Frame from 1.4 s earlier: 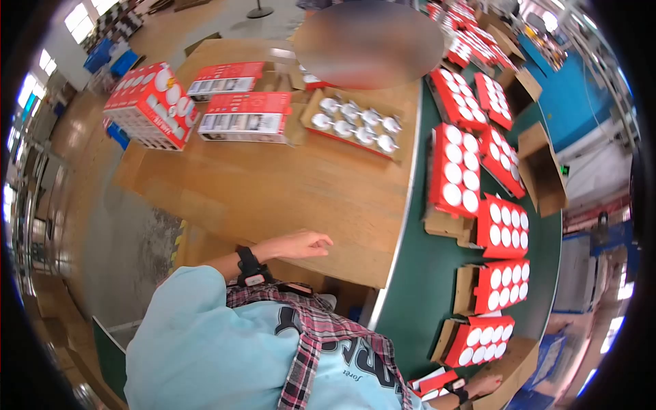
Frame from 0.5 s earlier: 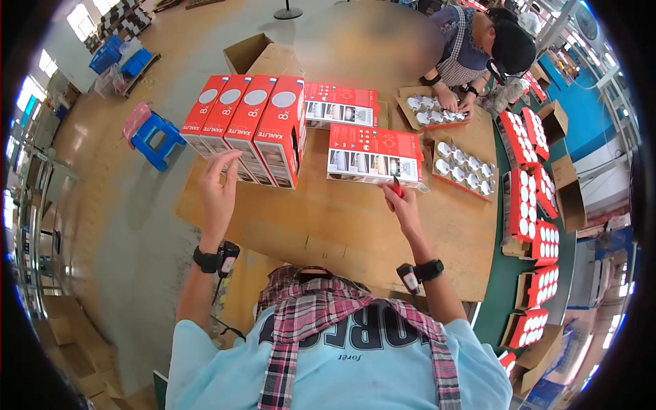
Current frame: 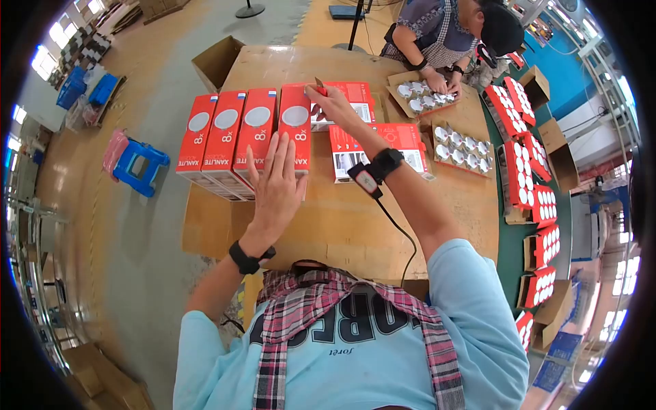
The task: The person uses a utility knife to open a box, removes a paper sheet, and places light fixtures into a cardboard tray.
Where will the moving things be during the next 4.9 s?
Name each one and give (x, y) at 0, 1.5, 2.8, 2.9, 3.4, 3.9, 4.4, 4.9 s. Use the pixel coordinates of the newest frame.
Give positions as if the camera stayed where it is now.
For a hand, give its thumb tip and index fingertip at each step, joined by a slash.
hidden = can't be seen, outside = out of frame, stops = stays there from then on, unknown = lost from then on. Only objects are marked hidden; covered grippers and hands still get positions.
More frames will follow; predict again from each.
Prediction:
red utility knife: (320, 88) (422, 263) (386, 227) (385, 227) (387, 229) (386, 230) (389, 229) (393, 234)
red Xanlite box: (295, 131) (333, 230) (323, 230) (324, 229) (325, 232) (324, 233) (326, 236) (328, 238)
left hand: (305, 178)/(290, 140) (334, 213)/(346, 182) (361, 173)/(362, 169) (361, 173)/(364, 170) (362, 175)/(364, 171) (362, 175)/(365, 171) (366, 176)/(367, 174) (366, 175)/(370, 173)
right hand: (305, 91)/(303, 94) (415, 266)/(402, 266) (390, 223)/(380, 231) stops

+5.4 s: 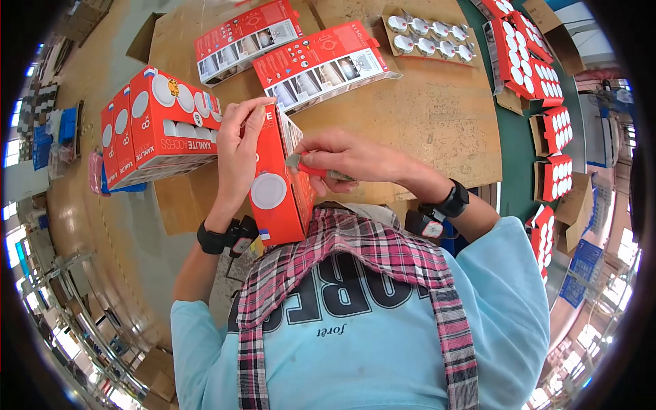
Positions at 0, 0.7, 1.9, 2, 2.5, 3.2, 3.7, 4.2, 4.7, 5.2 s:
red utility knife: (311, 168) (313, 175) (307, 181) (304, 182) (316, 185) (347, 89) (383, 125) (369, 173) (332, 170) (347, 166)
red Xanlite box: (277, 174) (277, 177) (277, 185) (276, 184) (282, 185) (318, 169) (324, 191) (295, 203) (264, 190) (269, 190)
left hand: (260, 108)/(271, 101) (261, 110)/(273, 102) (262, 114)/(274, 108) (261, 114)/(272, 107) (278, 115)/(289, 108) (293, 210)/(273, 121) (297, 252)/(258, 199) (271, 211)/(223, 177) (245, 199)/(193, 171) (254, 209)/(206, 173)
right hand: (305, 161)/(299, 172) (312, 167)/(303, 175) (301, 173)/(301, 182) (300, 174)/(298, 184) (314, 188)/(313, 197) (335, 106)/(331, 83) (366, 138)/(369, 131) (338, 192)/(342, 169) (302, 188)/(311, 164) (315, 179)/(318, 165)

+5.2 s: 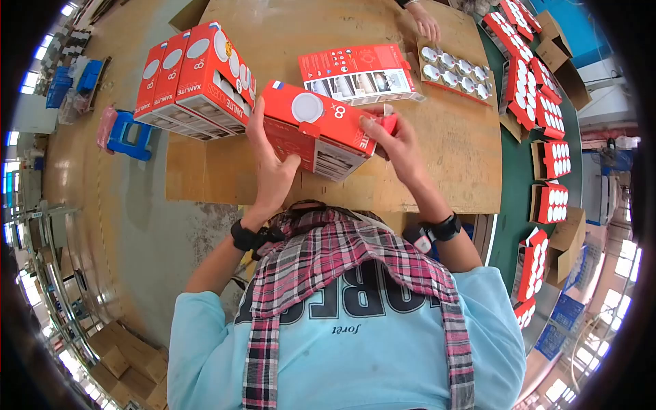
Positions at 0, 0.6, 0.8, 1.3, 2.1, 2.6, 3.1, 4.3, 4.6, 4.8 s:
red utility knife: (387, 121) (380, 129) (358, 114) (361, 109) (398, 106) (416, 124) (449, 136) (397, 153) (405, 161) (392, 157)
red Xanlite box: (315, 129) (321, 129) (329, 129) (339, 130) (354, 138) (372, 147) (363, 153) (343, 154) stops
cardboard tray of light fixtures: hidden hidden hidden hidden (365, 107) (389, 127) (385, 141) (361, 138) (361, 141) (370, 142)
left hand: (295, 146)/(262, 99) (300, 133)/(273, 80) (311, 126)/(284, 75) (315, 124)/(303, 67) (357, 62)/(352, 80) (393, 108)/(387, 98) (396, 112)/(388, 103) (369, 93)/(359, 103) (370, 90)/(360, 101) (375, 96)/(364, 106)
right hand: (360, 125)/(361, 120) (359, 135)/(368, 115) (340, 132)/(365, 109) (346, 117)/(362, 107) (393, 110)/(390, 96) (411, 129)/(411, 117) (440, 134)/(438, 131) (399, 158)/(388, 148) (406, 168)/(396, 151) (398, 166)/(387, 149)

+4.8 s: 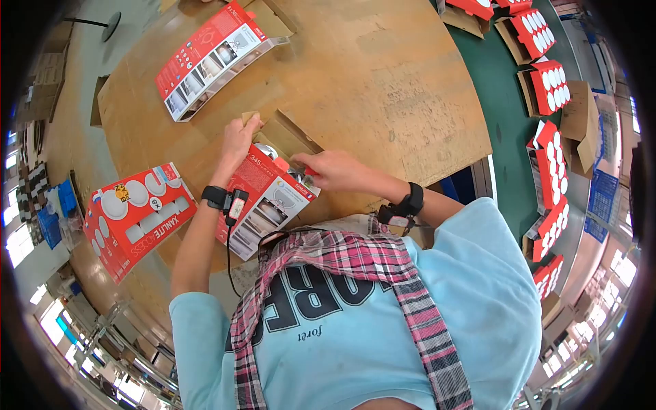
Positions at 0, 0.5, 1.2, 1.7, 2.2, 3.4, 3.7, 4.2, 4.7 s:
red utility knife: (308, 170) (338, 174) (389, 102) (442, 64) (434, 80) (414, 118) (419, 74) (428, 73) (334, 145)
red Xanlite box: (264, 198) (263, 197) (274, 195) (284, 189) (275, 194) (261, 176) (251, 106) (247, 110) (247, 110)
cardboard tray of light fixtures: (282, 162) (286, 162) (341, 127) (390, 86) (386, 86) (388, 87) (385, 41) (377, 33) (377, 33)
white paper sheet: hidden hidden (318, 151) (377, 97) (387, 97) hidden hidden hidden hidden
left hand: (256, 115)/(257, 125) (261, 114)/(262, 125) (286, 110)/(282, 120) (288, 110)/(281, 121) (281, 109)/(277, 122) (275, 219)/(262, 175) (270, 147)/(259, 103) (225, 147)/(188, 115) (151, 258)/(117, 253)
right hand: (317, 178)/(299, 164) (342, 186)/(335, 180) (381, 109)/(385, 103) (431, 62)/(440, 62) (417, 78)/(418, 71) (402, 109)/(411, 111) (406, 71)/(408, 75) (418, 66)/(416, 70) (320, 146)/(317, 141)

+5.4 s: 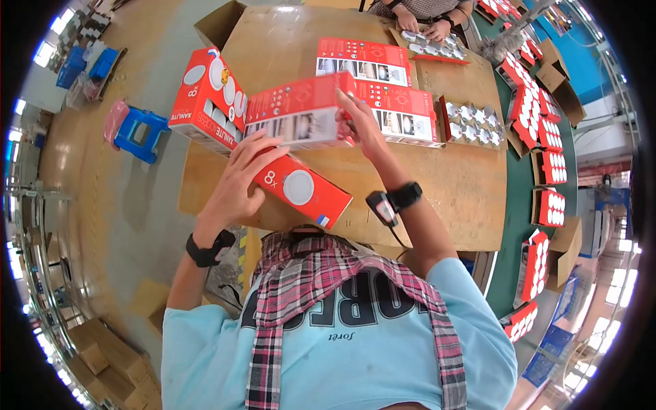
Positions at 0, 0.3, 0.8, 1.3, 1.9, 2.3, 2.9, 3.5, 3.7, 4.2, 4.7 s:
red utility knife: (345, 116) (342, 130) (348, 154) (337, 159) (332, 162) (362, 177) (374, 180) (372, 173) (373, 172) (372, 178) (323, 170)
red Xanlite box: (292, 184) (293, 179) (293, 177) (293, 181) (292, 185) (307, 188) (322, 183) (322, 184) (323, 183) (324, 190) (293, 181)
left hand: (260, 184)/(285, 152) (275, 168)/(257, 129) (285, 136)/(284, 112) (288, 126)/(286, 116) (283, 129)/(283, 118) (316, 129)/(314, 119) (341, 127)/(340, 118) (349, 128)/(351, 121) (349, 125)/(351, 118) (341, 134)/(342, 127) (299, 140)/(268, 107)
right hand: (339, 95)/(334, 107) (334, 127)/(336, 134) (342, 144)/(331, 152) (335, 151)/(325, 159) (326, 152)/(316, 160) (354, 163)/(347, 173) (374, 171)/(365, 180) (371, 173)/(366, 181) (373, 170)/(368, 174) (370, 180)/(363, 181) (323, 168)/(323, 178)

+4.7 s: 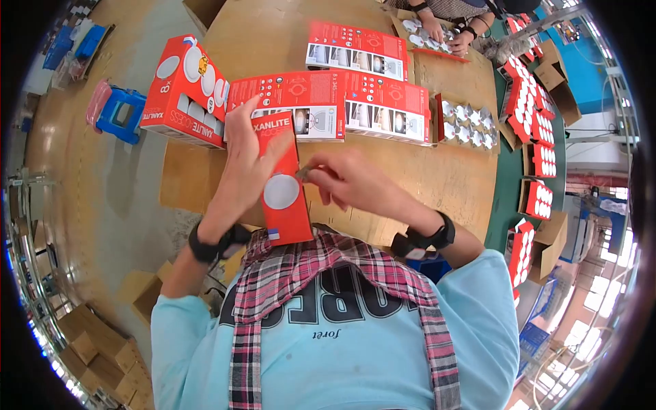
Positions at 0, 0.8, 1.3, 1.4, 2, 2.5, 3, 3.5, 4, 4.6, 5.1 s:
red utility knife: (314, 173) (302, 184) (309, 191) (308, 187) (318, 190) (319, 191) (320, 183) (321, 175) (316, 183) (312, 183) (308, 186)
red Xanlite box: (281, 176) (280, 170) (284, 172) (286, 172) (295, 175) (293, 175) (291, 176) (256, 183) (253, 190) (249, 189) (247, 195)
left hand: (290, 141)/(256, 102) (277, 216)/(265, 142) (283, 217)/(272, 142) (283, 218)/(275, 144) (287, 224)/(286, 146) (294, 220)/(285, 146) (272, 218)/(290, 146) (215, 201)/(200, 149) (241, 210)/(196, 180) (240, 209)/(192, 177) (236, 209)/(192, 178)
right hand: (315, 172)/(313, 181) (299, 182)/(298, 193) (304, 183)/(305, 197) (305, 186)/(306, 197) (313, 193)/(310, 201) (312, 192)/(309, 203) (316, 250)/(309, 249) (297, 186)/(304, 176) (290, 193)/(299, 183) (287, 196)/(292, 187) (285, 201)/(292, 194)

